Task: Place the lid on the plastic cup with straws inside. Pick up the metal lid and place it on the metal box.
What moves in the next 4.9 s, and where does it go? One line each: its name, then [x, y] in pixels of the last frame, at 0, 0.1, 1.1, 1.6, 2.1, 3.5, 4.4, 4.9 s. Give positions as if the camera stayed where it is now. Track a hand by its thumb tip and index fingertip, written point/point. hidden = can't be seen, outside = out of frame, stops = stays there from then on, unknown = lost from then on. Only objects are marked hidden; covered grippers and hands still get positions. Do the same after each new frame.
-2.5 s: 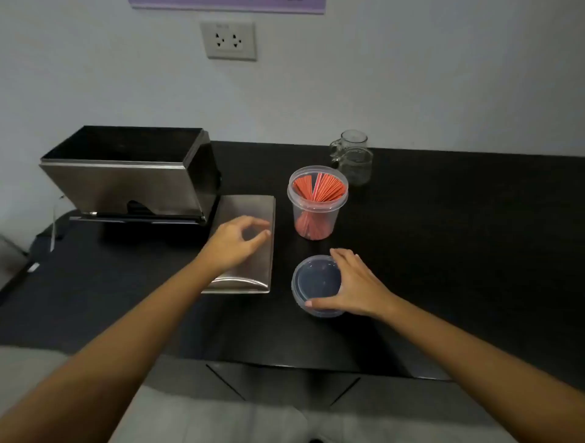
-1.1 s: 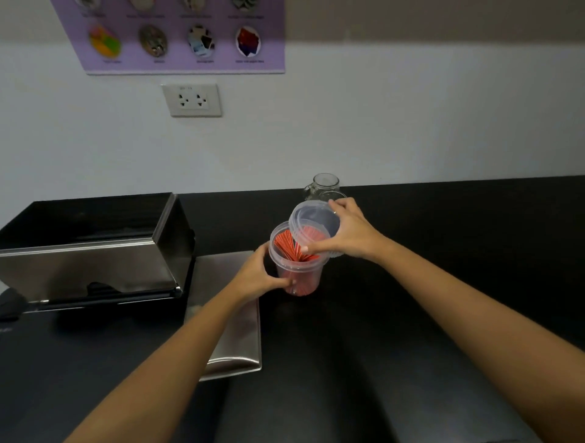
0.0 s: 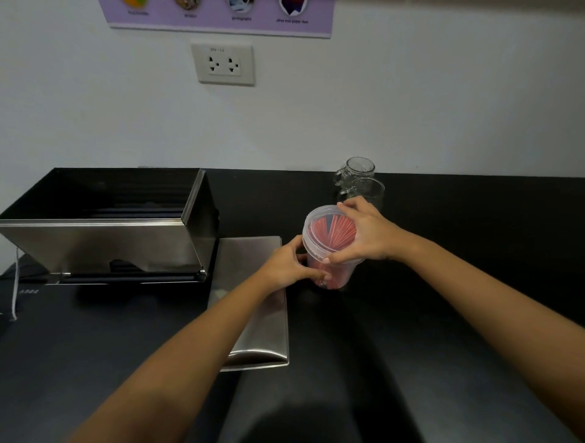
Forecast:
left hand: [328, 279]/[318, 239] [328, 280]/[318, 238] [327, 279]/[320, 242] [326, 279]/[319, 244] [329, 278]/[321, 242] [312, 282]/[298, 251] [228, 306]/[207, 282] [231, 309]/[218, 296]
right hand: [322, 262]/[335, 200] [321, 263]/[336, 202] [318, 262]/[316, 202] [313, 256]/[329, 203] [305, 244]/[334, 205] [324, 266]/[331, 208] [266, 297]/[273, 264] [273, 304]/[291, 290]

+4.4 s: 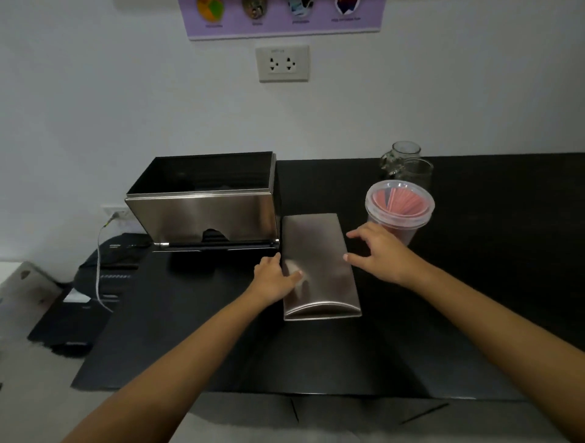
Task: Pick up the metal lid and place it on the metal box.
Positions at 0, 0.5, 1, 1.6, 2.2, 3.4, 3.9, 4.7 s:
rectangular metal lid: [317, 265] [319, 266] [326, 270] [330, 272] [330, 246] [178, 191] [184, 155] [201, 155]
left hand: [301, 269]/[278, 252] [304, 272]/[287, 264] [309, 276]/[295, 270] [314, 282]/[295, 269] [307, 269]/[280, 233] [126, 139]/[137, 153] [133, 133]/[136, 140] [131, 143]/[149, 161]
right hand: [341, 255]/[342, 230] [341, 268]/[353, 258] [342, 268]/[356, 260] [346, 264]/[366, 256] [350, 230]/[359, 220] [184, 154]/[191, 155] [223, 110]/[224, 122] [241, 131]/[256, 139]

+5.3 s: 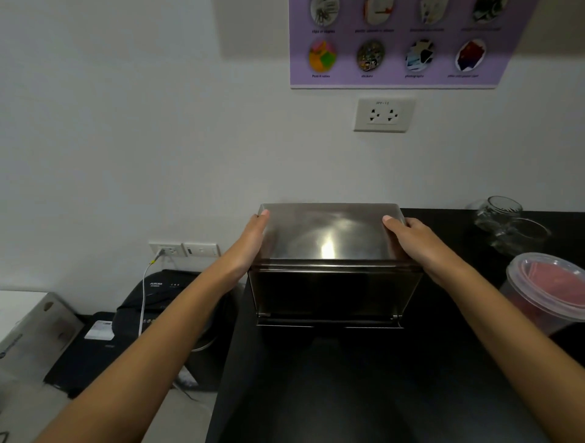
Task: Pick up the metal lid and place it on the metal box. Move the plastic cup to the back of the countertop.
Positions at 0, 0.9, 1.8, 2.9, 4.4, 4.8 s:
rectangular metal lid: [332, 233] [333, 238] [334, 239] [332, 240] [322, 243] [322, 243]
left hand: [268, 207]/[266, 211] [267, 221]/[265, 219] [270, 245]/[261, 234] [270, 213]/[272, 224] [411, 211]/[422, 197] [508, 239]/[513, 221]
right hand: [384, 214]/[390, 220] [388, 219]/[392, 222] [405, 242]/[401, 229] [385, 209]/[382, 215] [514, 241]/[507, 231] outside

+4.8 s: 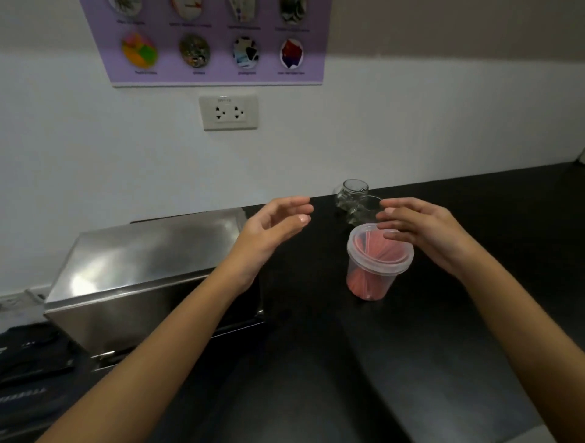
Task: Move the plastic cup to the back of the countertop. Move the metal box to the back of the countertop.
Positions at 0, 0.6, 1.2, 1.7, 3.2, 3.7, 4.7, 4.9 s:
clear round plastic lid: [380, 247] [380, 247] [352, 234] [325, 205] [314, 183] stops
plastic cup with red straws: [376, 267] [376, 267] [352, 253] [326, 222] [313, 200] stops
left hand: [308, 219]/[311, 202] [366, 283]/[338, 254] [350, 264]/[328, 238] [327, 228]/[306, 213] [310, 205]/[292, 198] [340, 233]/[324, 221] [181, 258]/[182, 247] [101, 278]/[92, 269]
right hand: [385, 211]/[378, 203] [407, 278]/[394, 249] [362, 274]/[355, 238] [334, 238]/[336, 210] [318, 214]/[321, 195] [347, 232]/[346, 222] [246, 271]/[257, 230] [219, 293]/[252, 233]

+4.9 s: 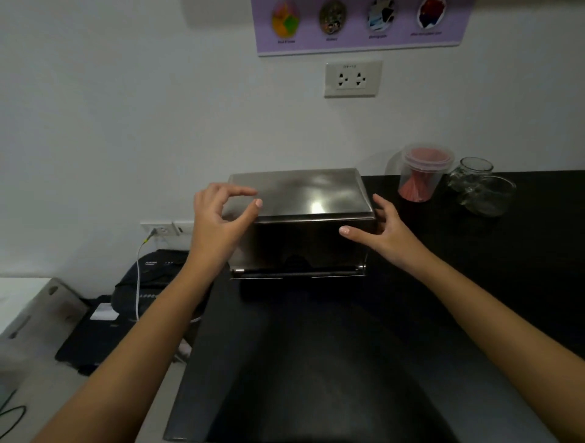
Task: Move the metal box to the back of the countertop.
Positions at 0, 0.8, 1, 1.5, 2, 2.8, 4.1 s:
rectangular metal lid: [300, 194] [297, 197] [301, 194] [321, 175] [328, 158] [329, 147] [329, 141]
stainless steel dispenser box: [300, 235] [297, 238] [302, 234] [322, 212] [330, 191] [330, 178] [329, 170]
left hand: [261, 202]/[259, 192] [260, 246]/[241, 225] [264, 242]/[246, 227] [292, 217]/[268, 212] [303, 193]/[282, 189] [304, 179]/[286, 167] [290, 185]/[274, 174]
right hand: [344, 232]/[369, 191] [334, 248]/[365, 208] [340, 243]/[367, 205] [359, 221]/[380, 187] [362, 198]/[378, 171] [362, 185]/[373, 167] [379, 176]/[393, 159]

